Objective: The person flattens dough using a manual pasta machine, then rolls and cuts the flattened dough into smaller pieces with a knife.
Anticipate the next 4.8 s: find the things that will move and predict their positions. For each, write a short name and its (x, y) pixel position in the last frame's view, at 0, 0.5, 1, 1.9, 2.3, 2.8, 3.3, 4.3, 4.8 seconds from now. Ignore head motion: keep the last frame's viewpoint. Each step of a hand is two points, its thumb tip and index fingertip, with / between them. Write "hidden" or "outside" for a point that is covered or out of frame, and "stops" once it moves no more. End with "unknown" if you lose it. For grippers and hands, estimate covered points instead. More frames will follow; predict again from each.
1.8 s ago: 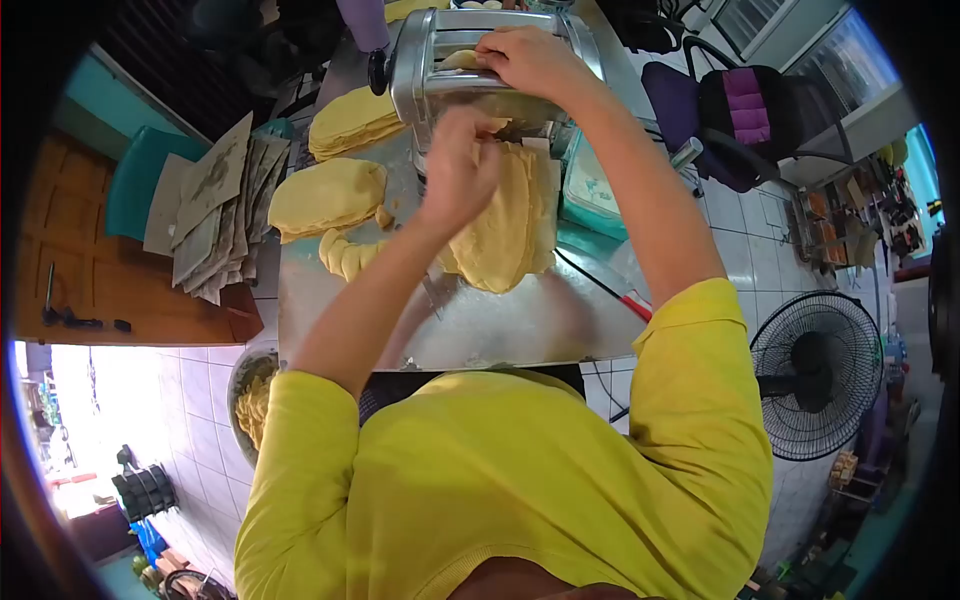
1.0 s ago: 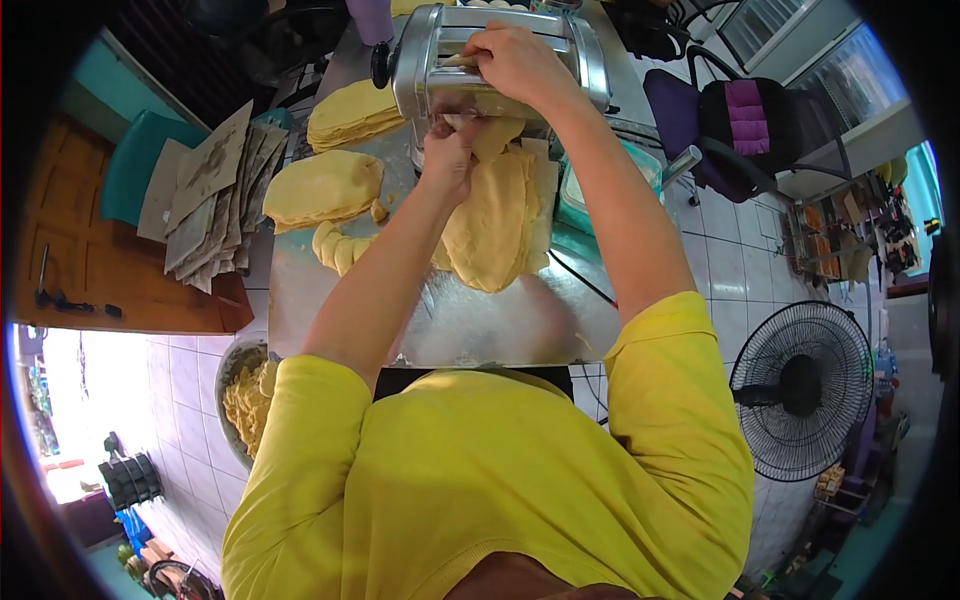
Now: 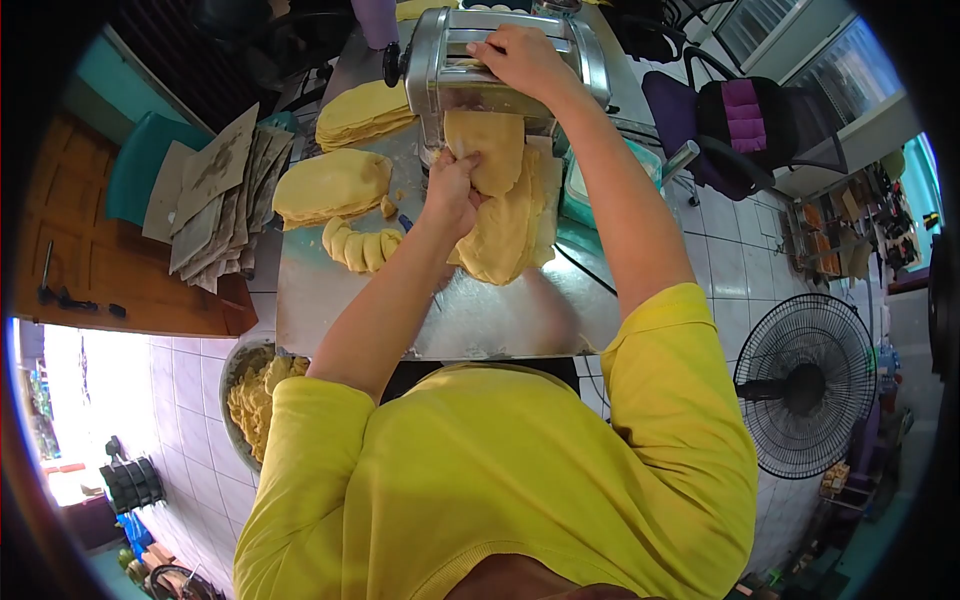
yellow dough sheet: (486, 148) (486, 156) (487, 164) (481, 207) (472, 224) (472, 182) (471, 191) (515, 38) (508, 40)
left hand: (480, 151)/(480, 139) (477, 165)/(480, 153) (480, 181)/(482, 167) (467, 238)/(479, 227) (445, 256)/(467, 255) (433, 201)/(442, 195) (450, 214)/(443, 198) (503, 33)/(502, 23) (508, 49)/(511, 38)
right hand: (467, 47)/(483, 49) (466, 51)/(483, 54) (462, 58)/(478, 56) (517, 270)/(497, 242) (492, 285)/(468, 266) (489, 179)/(495, 176) (484, 176)/(491, 164) (519, 28)/(529, 28) (514, 46)/(517, 34)

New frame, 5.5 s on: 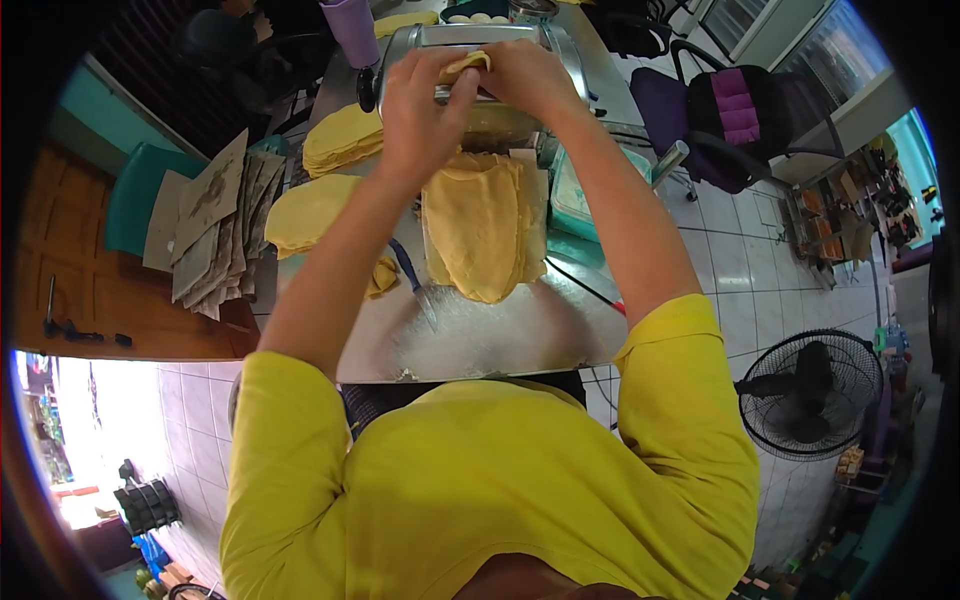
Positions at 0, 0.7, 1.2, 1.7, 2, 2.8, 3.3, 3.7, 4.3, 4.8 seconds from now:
yellow dough sheet: (465, 66) (459, 70) (491, 141) (485, 152) (480, 160) (478, 185) (472, 199) (469, 215) (464, 226) (464, 226)
left hand: (471, 68)/(458, 50) (475, 124)/(460, 117) (469, 131)/(459, 123) (477, 144)/(478, 135) (471, 161)/(480, 153) (469, 200)/(480, 188) (465, 227)/(476, 214) (465, 251)/(469, 236) (439, 273)/(438, 272) (324, 255)/(319, 248)
right hand: (460, 76)/(484, 68) (453, 78)/(476, 70) (457, 78)/(471, 70) (456, 74)/(468, 70) (460, 68)/(466, 64) (460, 61)/(470, 57) (439, 64)/(456, 39) (439, 62)/(454, 35) (437, 63)/(455, 40) (435, 63)/(458, 43)

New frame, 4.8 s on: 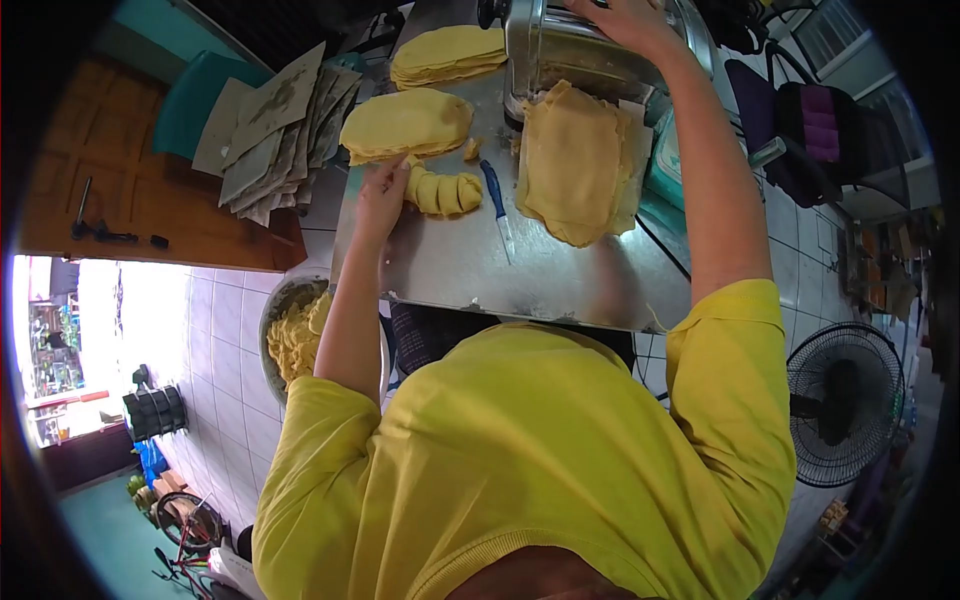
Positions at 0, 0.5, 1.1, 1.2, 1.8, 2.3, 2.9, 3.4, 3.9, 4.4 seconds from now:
yellow dough piece: (414, 175) (394, 178) (367, 198) (372, 205) (448, 210) (437, 219) (401, 199) (465, 162) (518, 165) (638, 193)
left hand: (406, 165)/(401, 158) (384, 170)/(391, 162) (364, 191)/(354, 183) (367, 199)/(359, 188) (469, 209)/(462, 188) (460, 218)/(451, 203) (397, 189)/(407, 171) (440, 169)/(442, 147) (508, 172)/(512, 166) (582, 217)/(575, 177)
right hand: outside outside (588, 18)/outside (535, 102)/(543, 63) (481, 227)/(467, 195) (478, 236)/(464, 216) (465, 162)/(453, 150) (468, 180)/(462, 155) (522, 160)/(519, 148) (631, 180)/(630, 180)

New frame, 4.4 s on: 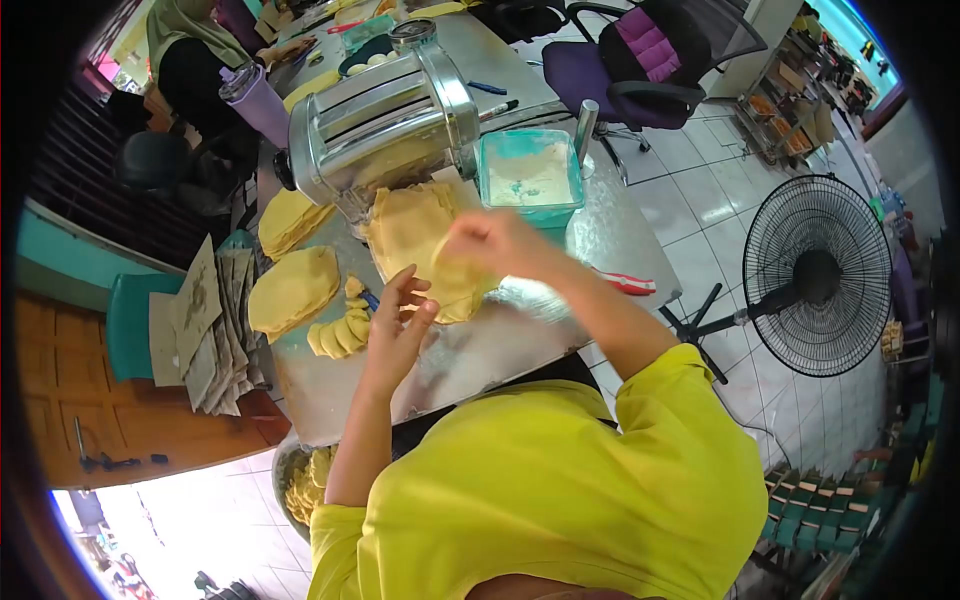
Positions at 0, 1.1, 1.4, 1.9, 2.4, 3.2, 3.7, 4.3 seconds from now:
yellow dough piece: (454, 262) (377, 98) (375, 113) (375, 115) (376, 116) (360, 128) (359, 129) (394, 190)
left hand: (434, 305)/(417, 272) (370, 115)/(358, 86) (366, 128)/(357, 115) (367, 126)/(365, 106) (360, 125)/(352, 118) (389, 183)/(381, 174) (395, 170)/(376, 164) (391, 184)/(377, 178)
right hand: (453, 250)/(456, 249) (368, 94)/(364, 83) (386, 114)/(377, 107) (385, 121)/(372, 115) (390, 114)/(385, 108) (371, 118)/(379, 113) (369, 119)/(363, 117) (378, 114)/(367, 121)

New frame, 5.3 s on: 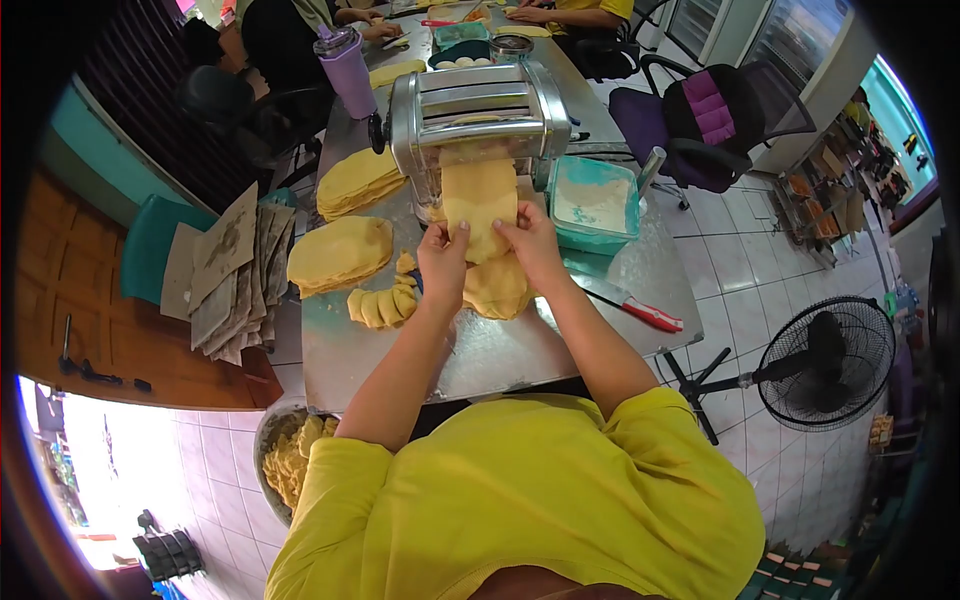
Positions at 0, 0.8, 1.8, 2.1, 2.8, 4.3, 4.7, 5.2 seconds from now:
yellow dough piece: (480, 207) (484, 243) stops
yellow dough piece: (357, 306) (357, 306) (334, 318) (361, 316) (391, 341) (418, 271) (436, 300) (469, 297)
left hand: (464, 224)/(463, 226) (476, 282)/(456, 244) (326, 319)/(321, 309) (365, 315)/(352, 303) (405, 338)/(410, 321) (413, 281)/(412, 271) (435, 303)/(442, 296) (470, 296)/(452, 268)
right hand: (495, 218)/(500, 208) (508, 279)/(519, 244) (434, 298)/(433, 285) (379, 334)/(371, 308) (421, 351)/(401, 331) (425, 277)/(420, 273) (452, 302)/(450, 292) (472, 289)/(471, 277)

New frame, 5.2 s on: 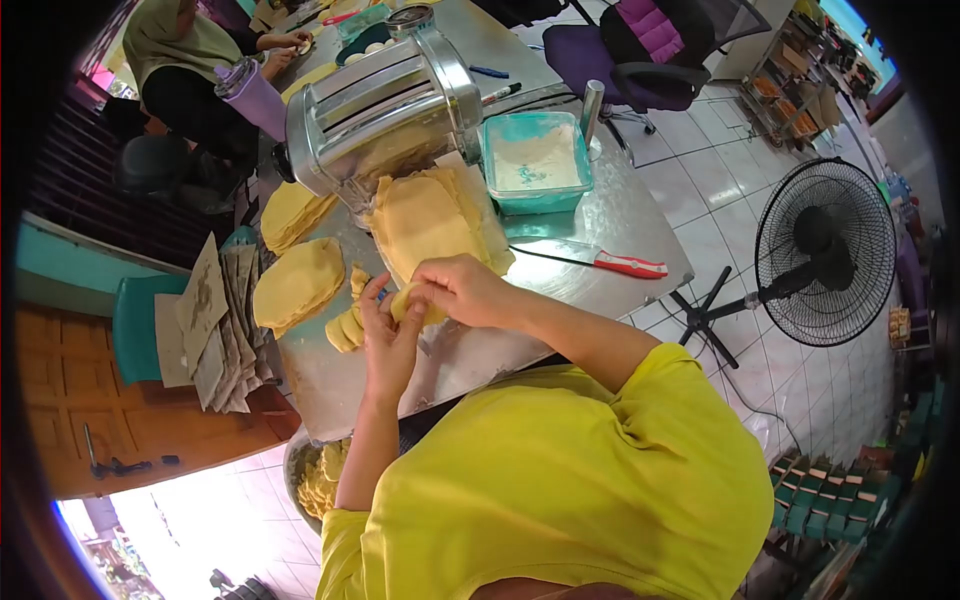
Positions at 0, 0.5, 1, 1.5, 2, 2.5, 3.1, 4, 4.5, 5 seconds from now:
yellow dough piece: (415, 306) (452, 234) (516, 177) (362, 79) (369, 101) (366, 104) (363, 108) (347, 122) (391, 175) (399, 194)
left hand: (418, 304)/(393, 278) (421, 285)/(424, 265) (396, 292)/(392, 271) (359, 86)/(336, 50) (358, 107)/(361, 80) (358, 115)/(356, 101) (349, 112)/(358, 83) (389, 155)/(360, 162) (384, 165)/(379, 160) (383, 195)/(391, 184)
right hand: (416, 298)/(414, 282) (461, 218)/(461, 216) (530, 175)/(525, 173) (374, 86)/(363, 70) (386, 99)/(374, 96) (383, 100)/(381, 94) (375, 100)/(369, 96) (349, 114)/(361, 108) (335, 125)/(360, 118) (424, 167)/(423, 157)

